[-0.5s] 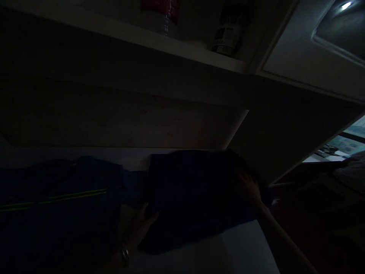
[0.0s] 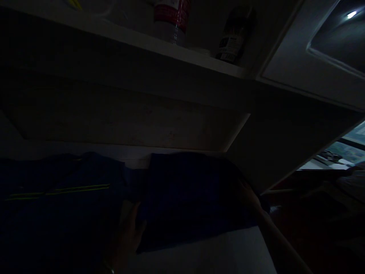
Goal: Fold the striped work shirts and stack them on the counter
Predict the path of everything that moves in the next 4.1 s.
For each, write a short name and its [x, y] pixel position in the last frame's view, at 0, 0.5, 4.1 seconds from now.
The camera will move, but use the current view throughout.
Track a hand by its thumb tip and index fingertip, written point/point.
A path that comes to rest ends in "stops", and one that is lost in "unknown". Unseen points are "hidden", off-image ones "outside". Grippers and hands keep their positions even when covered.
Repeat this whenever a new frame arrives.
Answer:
dark navy work shirt: [191, 199] [192, 191] [215, 191]
blue shirt with thin yellow stripes: [60, 213] [60, 213] [123, 244]
left hand: [143, 216]/[141, 201] [169, 172]/[167, 164] unknown
right hand: [235, 190]/[230, 182] [221, 172]/[221, 166] [196, 200]/[199, 192]

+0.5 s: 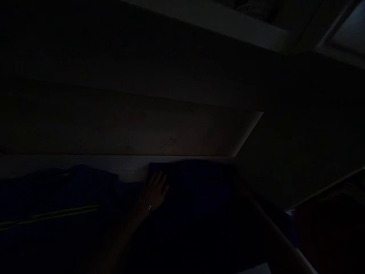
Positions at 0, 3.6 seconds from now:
dark navy work shirt: [197, 209] [228, 216]
blue shirt with thin yellow stripes: [60, 225] outside
right hand: [231, 183]/[230, 175] [202, 227]/[207, 213]

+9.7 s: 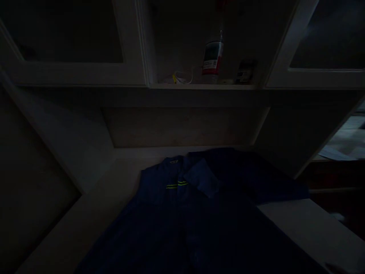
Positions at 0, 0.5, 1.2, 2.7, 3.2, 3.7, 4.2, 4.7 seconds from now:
blue shirt with thin yellow stripes: [182, 225] [182, 214] [182, 200] [167, 202] [203, 190] [230, 181] [226, 182] [231, 174]

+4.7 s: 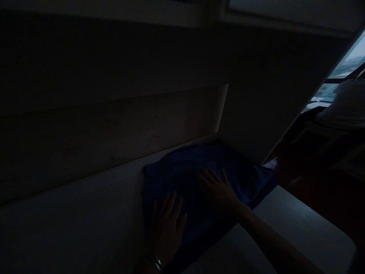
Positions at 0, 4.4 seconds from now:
left hand: [182, 216]/[182, 199] [137, 233]/[136, 226]

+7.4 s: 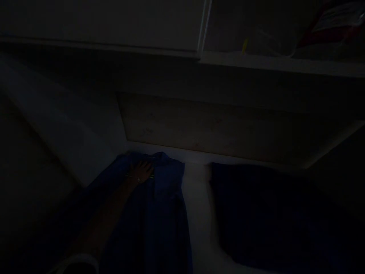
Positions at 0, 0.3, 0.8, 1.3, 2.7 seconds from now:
blue shirt with thin yellow stripes: [140, 217] [136, 229] [143, 232] [153, 236] [153, 236]
left hand: [153, 169]/[152, 164] [147, 187]/[148, 179] unknown
right hand: [178, 252]/[167, 235] [165, 226]/[162, 215] unknown

